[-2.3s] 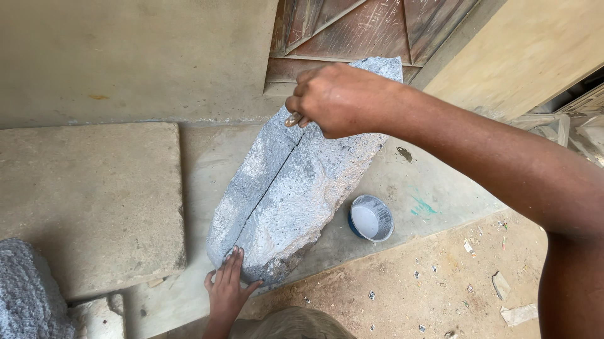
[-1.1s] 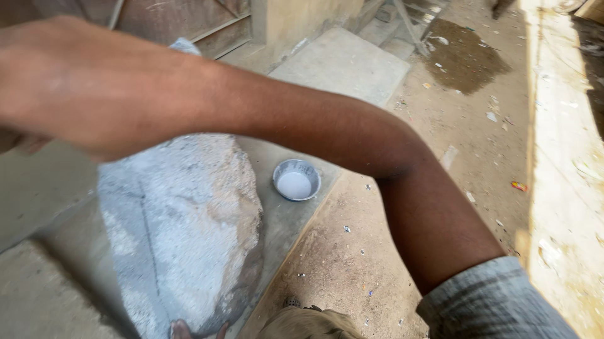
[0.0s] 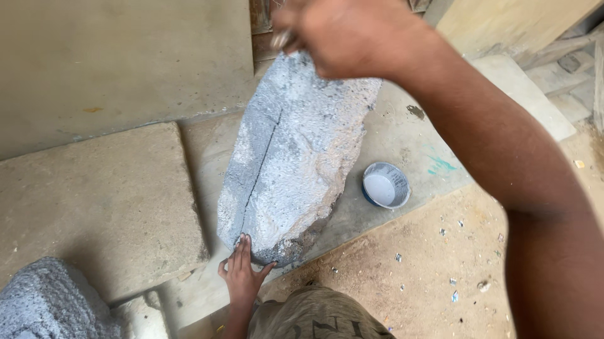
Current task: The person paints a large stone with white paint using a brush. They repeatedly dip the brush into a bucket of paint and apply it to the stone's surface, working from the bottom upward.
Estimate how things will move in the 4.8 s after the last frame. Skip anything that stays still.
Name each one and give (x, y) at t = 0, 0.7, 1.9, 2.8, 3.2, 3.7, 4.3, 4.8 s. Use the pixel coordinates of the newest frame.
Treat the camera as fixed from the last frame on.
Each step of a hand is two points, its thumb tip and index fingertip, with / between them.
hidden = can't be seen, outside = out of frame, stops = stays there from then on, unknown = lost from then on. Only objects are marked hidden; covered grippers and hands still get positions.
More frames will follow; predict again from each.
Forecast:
paintbrush with grey handle: (281, 40) (411, 196) (389, 204) (337, 220) (337, 222) (342, 218) (340, 214) (342, 209)
left hand: (275, 265)/(247, 239) (262, 270)/(228, 242) (246, 271)/(218, 239) (241, 270)/(217, 240) stops
right hand: (327, 40)/(298, 47) (431, 213)/(425, 203) (409, 218)/(400, 211) (360, 223)/(352, 225) (360, 222)/(352, 224) (357, 223)/(353, 224) (360, 222)/(351, 221) (358, 221)/(349, 218)

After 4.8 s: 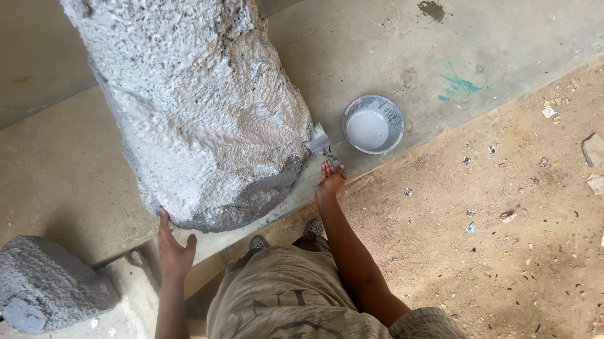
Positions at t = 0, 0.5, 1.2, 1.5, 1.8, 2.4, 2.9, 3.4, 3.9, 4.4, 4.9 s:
paintbrush with grey handle: (327, 151) (372, 149) (370, 145) (384, 135) (390, 137) (408, 155) (392, 148) (374, 162) (392, 174) (320, 173) (328, 168)
left hand: (193, 236)/(159, 209) (193, 238)/(158, 212) (188, 249)/(156, 227) (188, 248)/(154, 230) (189, 248)/(156, 228) (193, 243)/(157, 222) (192, 241)/(159, 218) (192, 240)/(155, 214) (195, 238)/(161, 209) (197, 235)/(172, 204) (197, 234)/(178, 203)
right hand: (345, 163)/(337, 160) (381, 155)/(376, 150) (374, 143)/(370, 141) (391, 135)/(389, 131) (400, 130)/(399, 132) (429, 160)/(419, 159) (398, 161)/(394, 151) (377, 180)/(374, 167) (409, 191)/(402, 185) (348, 177)/(338, 177) (349, 174)/(339, 174)

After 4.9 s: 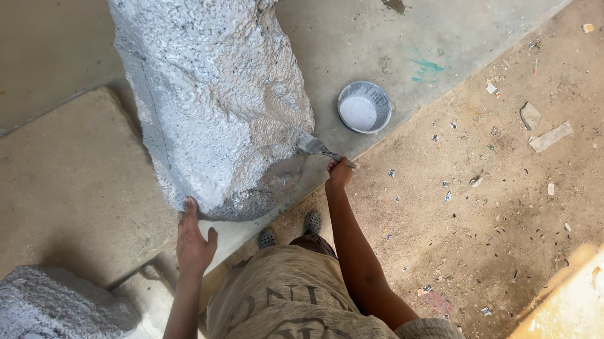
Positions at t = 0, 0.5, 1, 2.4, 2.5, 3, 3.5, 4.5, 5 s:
paintbrush with grey handle: (324, 152) (322, 161) (328, 151) (329, 155) (325, 158) (328, 155) (320, 163) (296, 185) (282, 198)
left hand: (212, 229)/(189, 200) (213, 226)/(193, 197) (211, 227)/(193, 197) (214, 226)/(195, 196) (214, 226)/(195, 196) (215, 225)/(196, 195) stops
right hand: (345, 154)/(335, 155) (344, 160)/(336, 162) (347, 153)/(338, 155) (349, 151)/(338, 153) (348, 150)/(338, 153) (349, 152)/(338, 153) (344, 165)/(333, 168) (320, 188)/(311, 187) (302, 201)/(296, 197)

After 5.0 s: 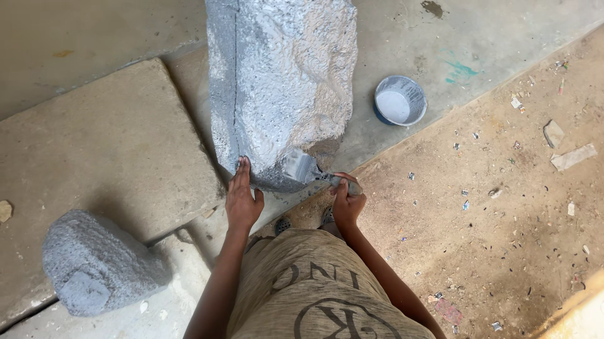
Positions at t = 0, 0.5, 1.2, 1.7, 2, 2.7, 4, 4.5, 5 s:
paintbrush with grey handle: (319, 175) (311, 176) (297, 184) (314, 175) (320, 163) (309, 170) (312, 172) (305, 181) (306, 184)
right hand: (339, 179)/(332, 176) (324, 179)/(320, 176) (304, 188)/(302, 182) (327, 170)/(324, 172) (335, 159)/(329, 166) (319, 164)/(319, 170) (321, 170)/(316, 169) (322, 185)/(311, 182) (313, 183)/(308, 179)

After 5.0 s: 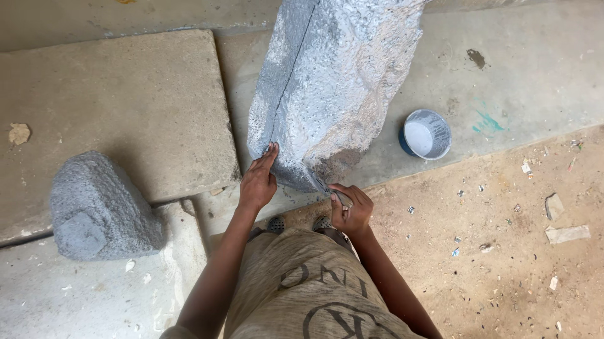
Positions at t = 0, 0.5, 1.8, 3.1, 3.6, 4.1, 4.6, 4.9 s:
paintbrush with grey handle: (326, 189) (313, 192) (343, 179) (343, 175) (339, 175) (352, 184) (362, 185) (354, 184)
left hand: (266, 176)/(276, 145) (264, 178)/(274, 146) (259, 181)/(260, 151) (262, 181)/(261, 151) (267, 183)/(265, 152) (270, 185)/(270, 157) stops
right hand: (333, 190)/(329, 185) (325, 204)/(320, 195) (353, 182)/(348, 180) (354, 180)/(349, 172) (358, 178)/(353, 173) (369, 183)/(362, 188) (385, 189)/(376, 188) (378, 185)/(369, 185)

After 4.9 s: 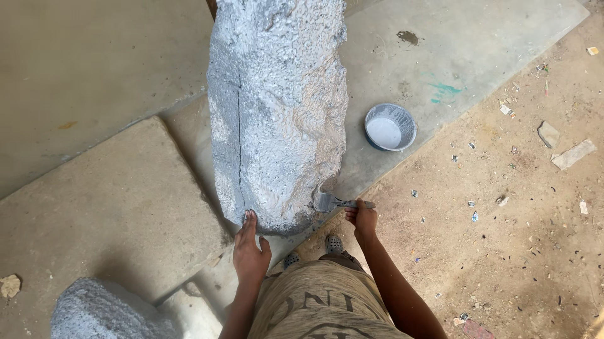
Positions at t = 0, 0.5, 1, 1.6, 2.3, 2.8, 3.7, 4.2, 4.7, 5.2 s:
paintbrush with grey handle: (340, 202) (342, 207) (344, 205) (341, 205) (347, 199) (333, 203) (325, 201) stops
left hand: (259, 238)/(251, 212) (260, 238)/(252, 213) (262, 240)/(256, 214) (262, 239)/(250, 213) (258, 239)/(248, 213) (254, 239)/(243, 213) (246, 242)/(227, 217) (247, 248)/(229, 223) (247, 249)/(229, 226) (250, 245)/(231, 223)
right hand: (361, 195)/(354, 198) (361, 200)/(355, 204) (363, 203)/(353, 203) (361, 205)/(353, 206) (363, 202)/(356, 202) (356, 202)/(347, 202) (342, 198)/(334, 197) (336, 204)/(332, 199) (341, 203)/(337, 196) (336, 205)/(332, 199)

